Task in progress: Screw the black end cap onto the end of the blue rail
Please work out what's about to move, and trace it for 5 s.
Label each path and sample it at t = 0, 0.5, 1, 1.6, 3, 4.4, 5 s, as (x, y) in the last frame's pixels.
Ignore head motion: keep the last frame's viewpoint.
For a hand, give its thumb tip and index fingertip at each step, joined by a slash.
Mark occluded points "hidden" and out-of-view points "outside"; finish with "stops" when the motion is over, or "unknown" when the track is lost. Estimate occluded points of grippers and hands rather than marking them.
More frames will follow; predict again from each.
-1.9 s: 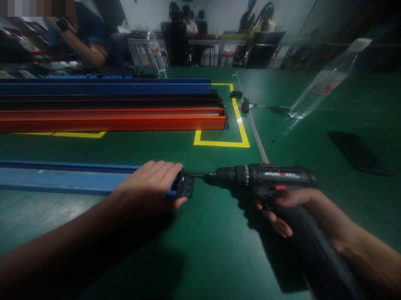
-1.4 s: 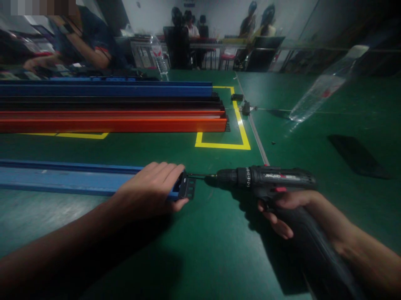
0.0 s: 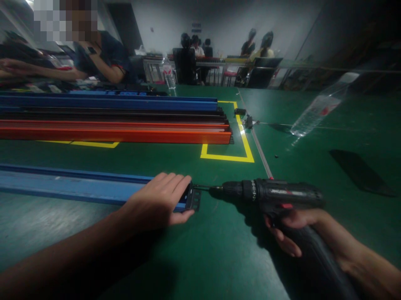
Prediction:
right hand: (285, 218)/(269, 221) (288, 224)/(267, 226) (287, 227)/(271, 227) (287, 227)/(272, 227) (287, 226)/(268, 226) (283, 224)/(269, 226) (284, 226)/(273, 228)

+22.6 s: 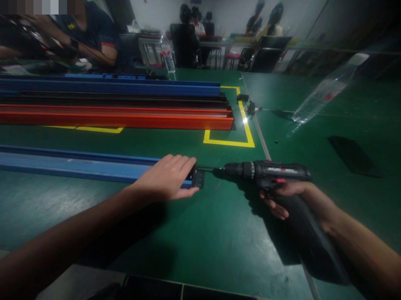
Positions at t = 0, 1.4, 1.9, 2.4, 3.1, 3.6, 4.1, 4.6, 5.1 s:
right hand: (278, 191)/(263, 194) (280, 194)/(262, 196) (281, 193)/(265, 197) (281, 195)/(260, 198) (286, 201)/(266, 200) (281, 199)/(265, 198) (283, 199)/(265, 199) (280, 196)/(265, 198) (279, 195)/(268, 198)

